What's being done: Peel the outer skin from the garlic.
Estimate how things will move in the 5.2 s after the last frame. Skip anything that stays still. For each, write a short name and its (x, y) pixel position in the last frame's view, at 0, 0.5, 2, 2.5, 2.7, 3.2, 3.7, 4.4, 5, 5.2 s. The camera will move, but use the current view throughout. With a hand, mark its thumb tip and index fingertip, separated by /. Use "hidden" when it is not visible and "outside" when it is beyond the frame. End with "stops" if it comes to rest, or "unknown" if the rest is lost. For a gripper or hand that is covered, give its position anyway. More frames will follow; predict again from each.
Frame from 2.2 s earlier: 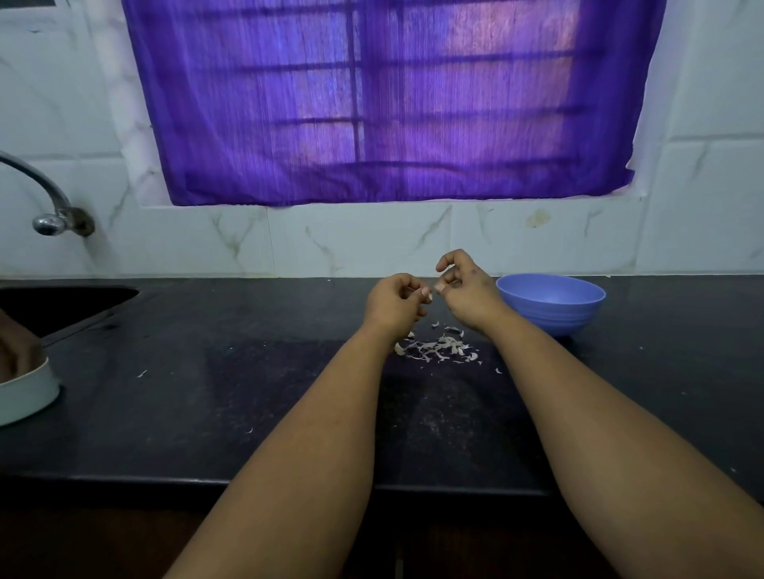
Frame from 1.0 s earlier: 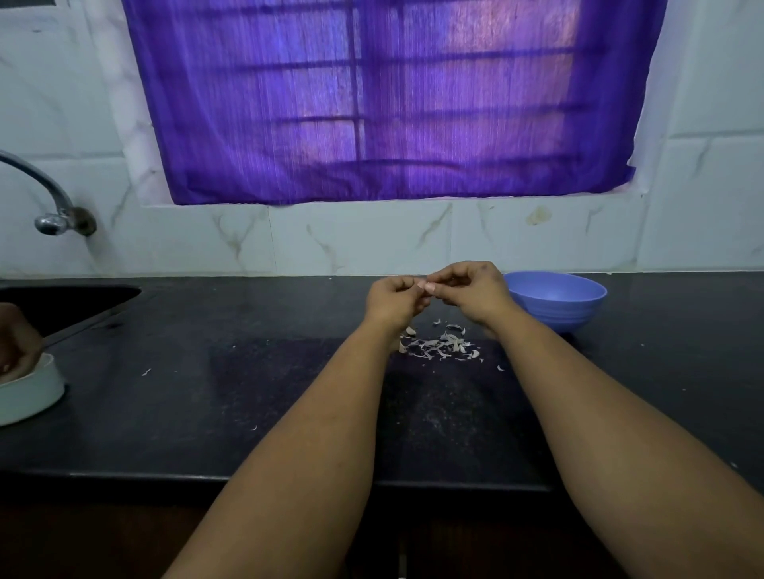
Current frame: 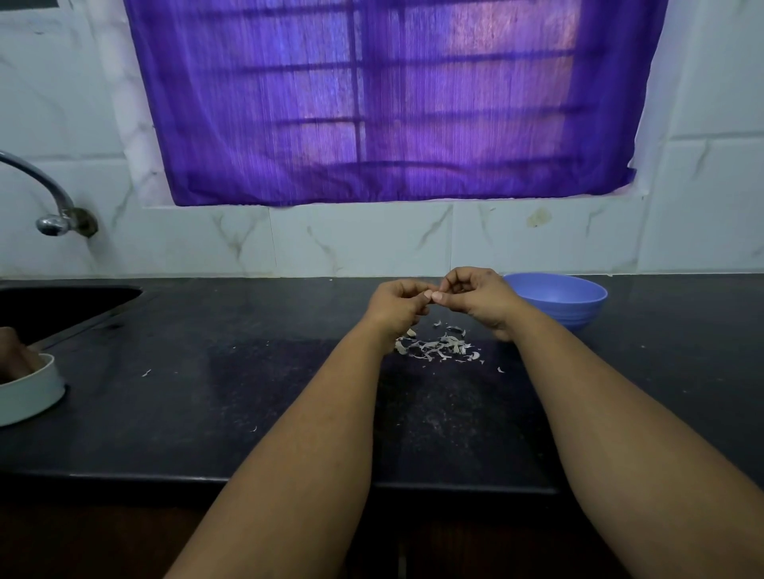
left hand: (432, 293)/(438, 292) (429, 285)/(434, 285) (426, 289)/(426, 295) (430, 286)/(427, 289) (429, 286)/(427, 288) (417, 290)/(422, 295) stops
right hand: (431, 300)/(440, 295) (430, 292)/(439, 287) (433, 282)/(439, 267) (430, 284)/(435, 275) (430, 284)/(432, 286) (425, 290)/(430, 304) (426, 292)/(436, 304) (427, 294)/(435, 312) (428, 292)/(433, 305) (427, 292)/(432, 304)

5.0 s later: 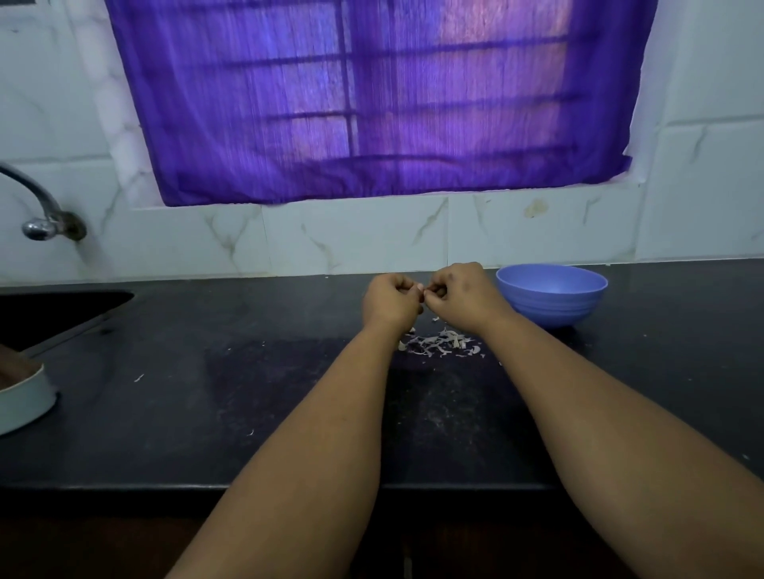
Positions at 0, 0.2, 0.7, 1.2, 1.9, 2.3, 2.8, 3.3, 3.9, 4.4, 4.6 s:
left hand: (416, 283)/(421, 292) (417, 283)/(420, 293) (416, 281)/(418, 290) (420, 284)/(422, 294) (416, 283)/(418, 292) (417, 284)/(420, 294) (409, 286)/(412, 291) (422, 283)/(425, 282) (428, 285)/(434, 282) (429, 285)/(433, 282) (427, 283)/(428, 276)
right hand: (426, 287)/(432, 300) (425, 287)/(431, 298) (425, 287)/(437, 300) (425, 291)/(434, 302) (422, 291)/(429, 303) (422, 290)/(430, 303) (426, 287)/(423, 299) (427, 280)/(430, 279) (429, 283)/(435, 278) (430, 283)/(430, 284) (431, 281)/(424, 289)

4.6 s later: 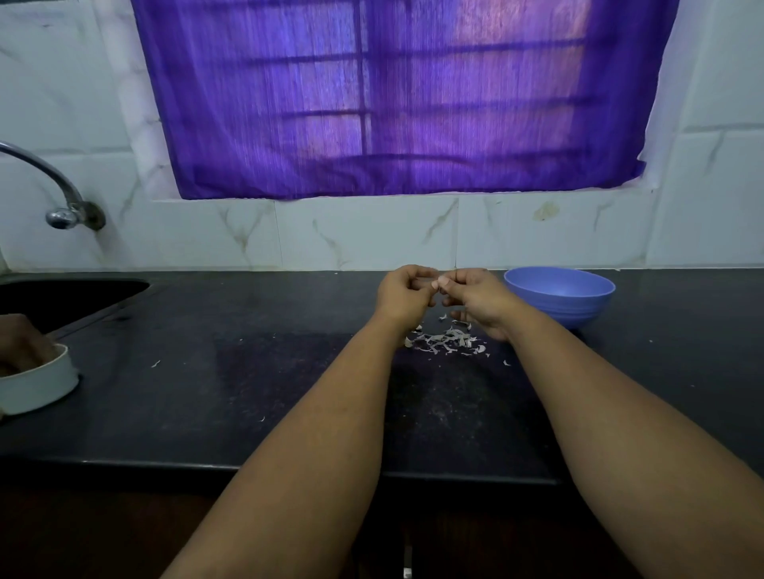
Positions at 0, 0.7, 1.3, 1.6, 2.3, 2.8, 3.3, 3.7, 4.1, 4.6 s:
right hand: (439, 280)/(432, 288) (439, 280)/(454, 259) (436, 281)/(450, 259) (438, 278)/(454, 258) (435, 278)/(450, 249) (435, 282)/(448, 253) (440, 273)/(448, 255) (434, 273)/(439, 260) (441, 275)/(445, 257) (434, 275)/(436, 262)

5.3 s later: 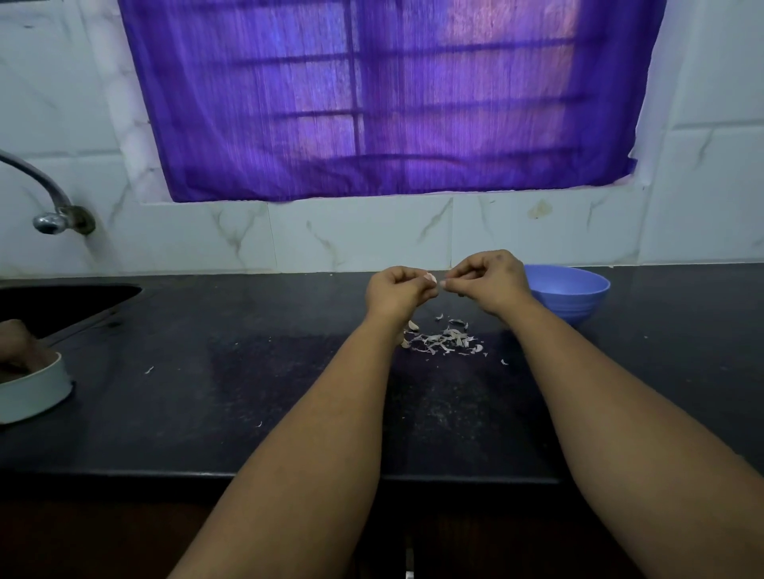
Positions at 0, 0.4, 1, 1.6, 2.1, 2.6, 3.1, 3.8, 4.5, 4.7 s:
right hand: (444, 284)/(448, 280) (435, 285)/(436, 282) (435, 278)/(434, 285) (430, 280)/(430, 286) (434, 279)/(434, 286) (433, 279)/(436, 288) (439, 280)/(437, 286) (438, 272)/(442, 274) (437, 280)/(437, 286) (436, 280)/(437, 288)

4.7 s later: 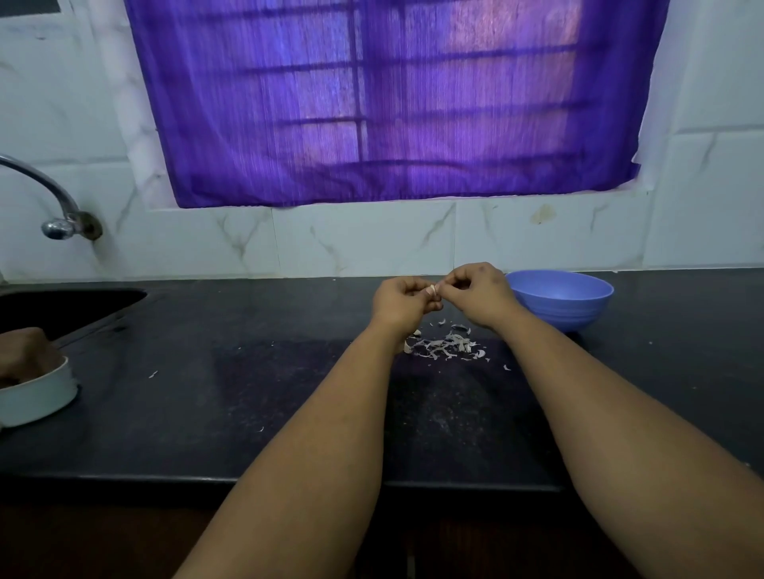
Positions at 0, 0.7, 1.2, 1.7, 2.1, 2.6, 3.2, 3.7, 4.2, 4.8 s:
left hand: (432, 291)/(436, 292) (429, 292)/(434, 293) (434, 294)/(434, 292) (421, 290)/(430, 286) (427, 287)/(432, 288) (430, 290)/(435, 290) (432, 284)/(438, 286) (435, 282)/(431, 291) (432, 281)/(433, 286) (439, 275)/(437, 298)
right hand: (437, 285)/(439, 293) (435, 285)/(436, 292) (438, 285)/(440, 297) (453, 276)/(441, 293) (444, 294)/(447, 291) (430, 287)/(430, 282) (433, 278)/(435, 278) (444, 268)/(435, 286) (444, 270)/(435, 279) (440, 275)/(441, 275)

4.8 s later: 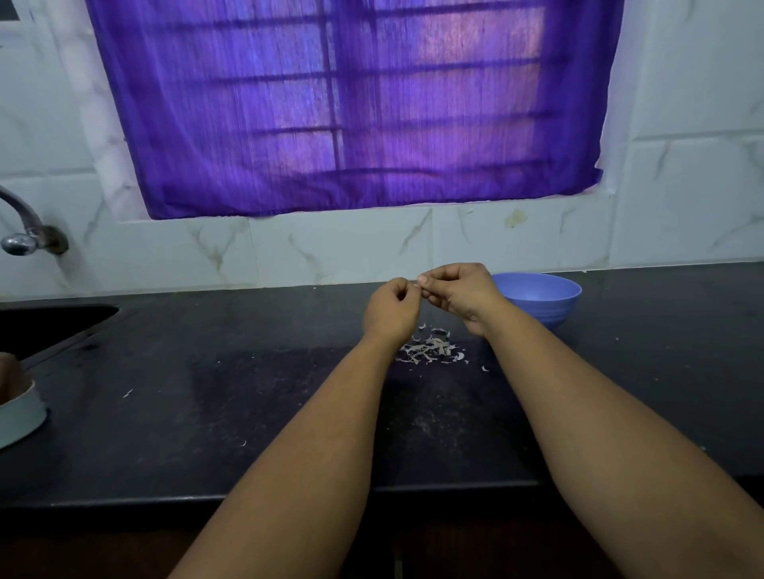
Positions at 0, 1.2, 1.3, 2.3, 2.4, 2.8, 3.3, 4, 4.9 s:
small garlic clove: (396, 338) (396, 338) (397, 335) (401, 309) (396, 308) (423, 319) (422, 298) (413, 297) (406, 291)
left hand: (416, 281)/(416, 304) (375, 293)/(368, 307) (370, 297)/(370, 306) (397, 317)/(398, 313) (393, 314)/(394, 310) (387, 303)/(389, 306) (391, 306)/(389, 307) (386, 302)/(385, 301) (404, 293)/(406, 292)
right hand: (417, 281)/(419, 281) (402, 311)/(394, 302) (400, 332)/(385, 330) (400, 311)/(398, 306) (398, 311)/(397, 308) (420, 322)/(423, 319) (421, 297)/(420, 293) (415, 298)/(415, 302) (412, 291)/(412, 289)

